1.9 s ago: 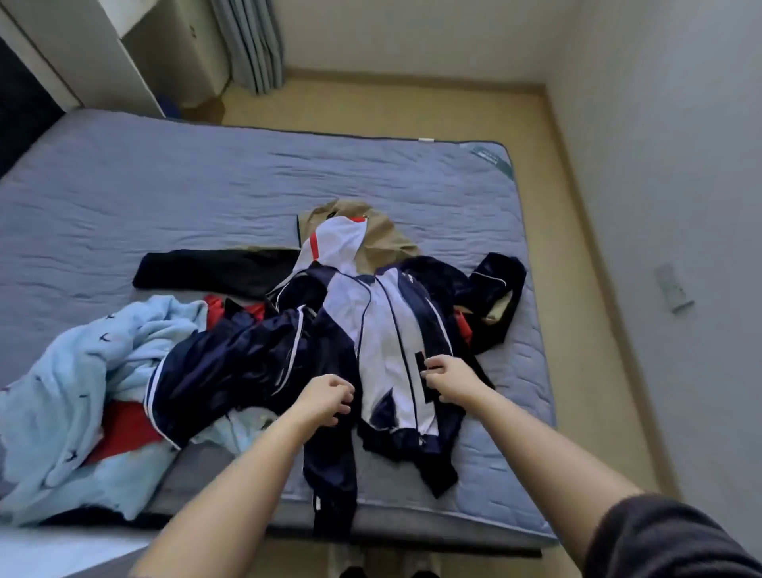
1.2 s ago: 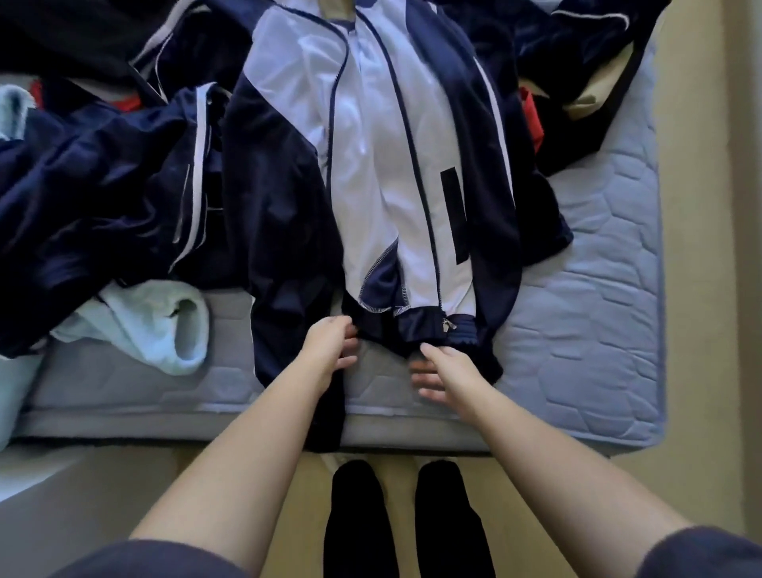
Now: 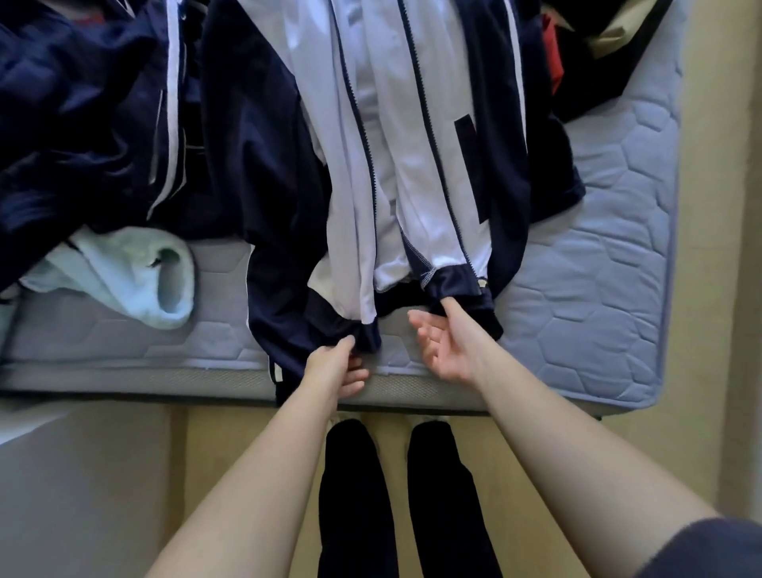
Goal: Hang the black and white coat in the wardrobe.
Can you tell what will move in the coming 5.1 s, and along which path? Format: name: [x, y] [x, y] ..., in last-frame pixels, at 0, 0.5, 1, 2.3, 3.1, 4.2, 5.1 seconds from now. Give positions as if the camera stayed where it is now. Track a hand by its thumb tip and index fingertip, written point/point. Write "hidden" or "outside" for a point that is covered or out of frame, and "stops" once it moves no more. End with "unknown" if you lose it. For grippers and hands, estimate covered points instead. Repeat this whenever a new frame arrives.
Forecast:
left hand: [353, 336]/[358, 348] [370, 318]/[370, 316] [348, 305]/[359, 305] [397, 297]/[395, 302] [382, 271]/[385, 273] [381, 275]/[385, 284] [384, 283]/[390, 282]
right hand: [439, 297]/[409, 315] [458, 300]/[464, 296] [411, 288]/[409, 292] [428, 309]/[424, 309] [426, 293]/[423, 291] [422, 291]/[422, 290] [421, 289]/[420, 289]

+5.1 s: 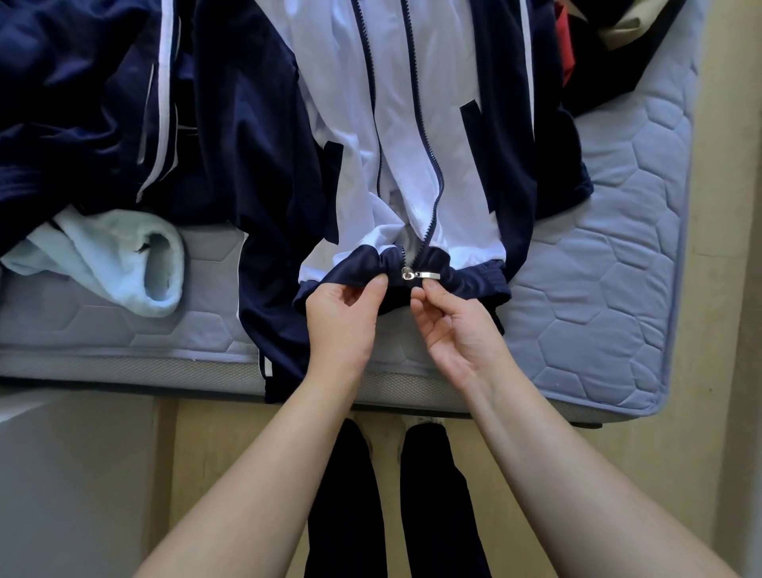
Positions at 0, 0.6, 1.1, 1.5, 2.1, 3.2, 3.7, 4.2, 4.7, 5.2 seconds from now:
dark navy and white zip jacket: [383, 143] [380, 151] [371, 141] [369, 148] [367, 131] [352, 48] [356, 77] [347, 34] [355, 60] [365, 144]
left hand: [380, 275]/[386, 273] [389, 282]/[391, 312] [379, 296]/[373, 328] [374, 308]/[368, 337] [369, 297]/[354, 326] [375, 189]/[361, 192] [331, 291]/[311, 292] [363, 94]/[354, 98] [372, 155]/[339, 179] [322, 265]/[292, 274]
right hand: [419, 282]/[418, 282] [422, 286]/[429, 296] [399, 296]/[411, 298] [395, 315]/[404, 334] [384, 324]/[384, 324] [379, 138]/[376, 133] [377, 0]/outside [378, 18]/[366, 6] [407, 28]/[398, 21] [440, 38]/[432, 41]

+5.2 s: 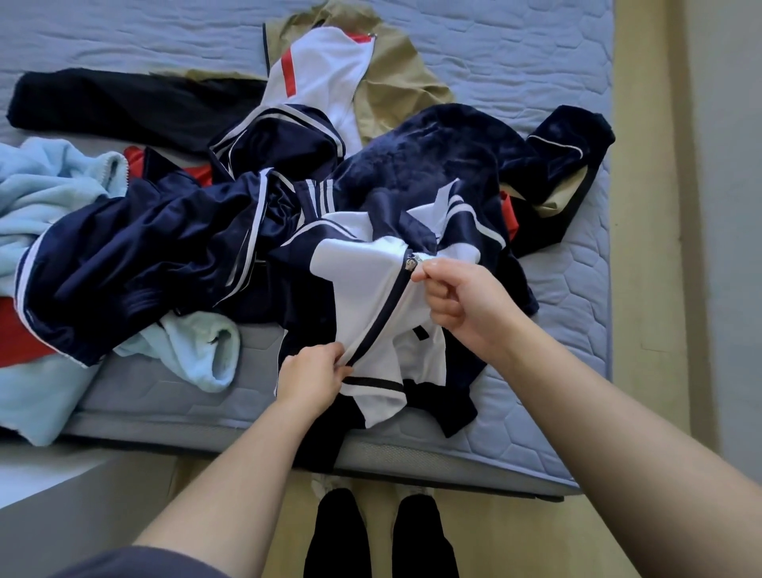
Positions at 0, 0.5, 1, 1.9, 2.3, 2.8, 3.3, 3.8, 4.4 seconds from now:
dark navy and white zip jacket: [381, 304] [395, 319] [372, 329] hidden hidden hidden hidden hidden hidden
left hand: [347, 364]/[330, 372] [404, 257]/[378, 257] [322, 239]/[391, 258] unknown
right hand: [421, 272]/[416, 279] [406, 316]/[397, 334] [431, 293]/[445, 298] unknown

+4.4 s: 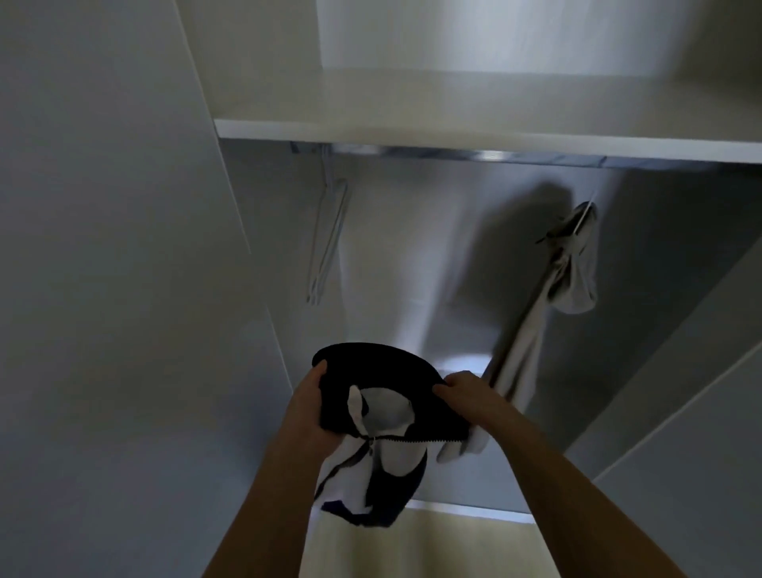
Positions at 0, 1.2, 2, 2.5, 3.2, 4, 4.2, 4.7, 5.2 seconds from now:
dark navy and white zip jacket: [379, 435] [315, 387] [371, 411] [433, 476] [487, 536] [502, 508] [508, 497] [495, 521] [569, 544]
white wire hanger: [330, 238] [347, 232] [467, 226] [537, 329] [660, 393] [654, 372] [578, 376] [525, 419] [557, 365]
left hand: [331, 362]/[360, 368] [282, 306]/[307, 320] [348, 293]/[369, 307] [407, 317]/[414, 331] [469, 375]/[474, 393] [479, 342]/[488, 365] [481, 314]/[495, 335] [437, 319]/[447, 349] [450, 393]/[465, 399]
right hand: [435, 386]/[444, 405] [350, 244]/[337, 254] [485, 248]/[475, 248] [574, 406]/[568, 423] [688, 396]/[680, 445] [717, 389]/[700, 451] [617, 401]/[612, 463] [573, 443]/[549, 494] [580, 354]/[592, 425]

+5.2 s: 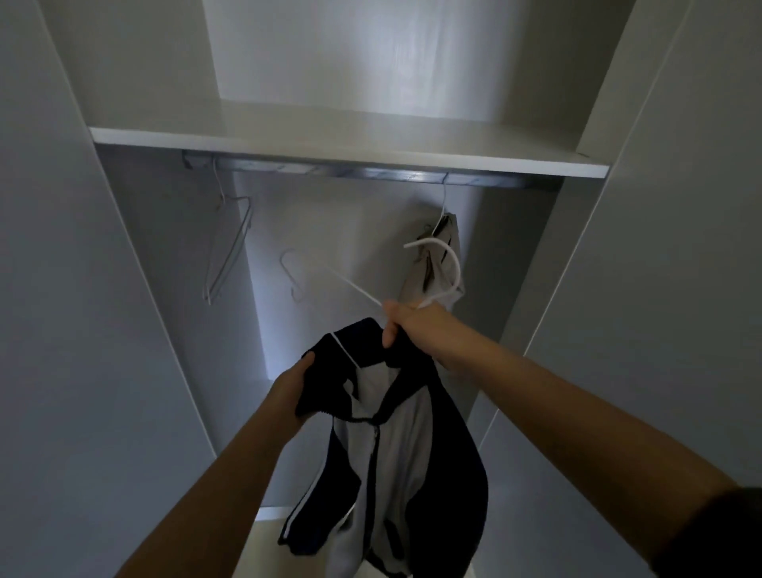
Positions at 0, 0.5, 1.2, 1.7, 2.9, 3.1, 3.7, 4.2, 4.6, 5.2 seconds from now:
dark navy and white zip jacket: [393, 447] [469, 424] [473, 408] [465, 406] [419, 387] [417, 386] [408, 369] [355, 339] [338, 311] [356, 268]
white wire hanger: [375, 310] [451, 267] [475, 247] [458, 251] [466, 304] [456, 311] [435, 266] [371, 252] [346, 243] [365, 200]
left hand: [313, 353]/[330, 361] [418, 401]/[422, 403] [441, 408]/[443, 402] [412, 408]/[411, 417] [311, 266]/[307, 247] [321, 257]/[320, 246] [316, 261]/[319, 261] [309, 260]/[308, 269] [316, 245]/[322, 248] [336, 198]/[336, 203]
right hand: [387, 299]/[387, 342] [460, 250]/[454, 287] [486, 228]/[479, 270] [472, 235]/[472, 276] [466, 288]/[506, 320] [447, 303]/[484, 331] [417, 250]/[432, 284] [391, 287]/[391, 258] [361, 261]/[357, 261] [375, 217]/[371, 218]

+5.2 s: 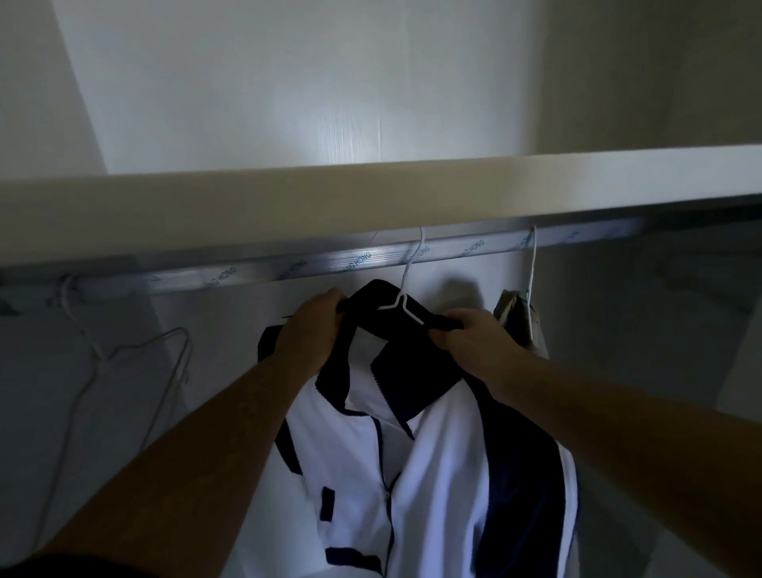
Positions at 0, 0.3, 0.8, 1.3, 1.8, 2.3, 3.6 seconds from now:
dark navy and white zip jacket: [417, 447] [425, 458] [432, 485] [443, 475] [440, 475] [433, 471] [413, 477]
white wire hanger: [402, 304] [403, 327] [411, 327] stops
left hand: [343, 308]/[345, 318] [340, 333]/[344, 346] [346, 346]/[348, 360] [348, 351]/[351, 363] [351, 370]/[361, 345] outside/[416, 570] [407, 496]/[396, 496]
right hand: [428, 332]/[424, 337] [441, 353]/[434, 348] [443, 510]/[441, 506] [445, 512]/[441, 516] [438, 538]/[427, 545] [437, 577]/outside [413, 406]/[398, 422]

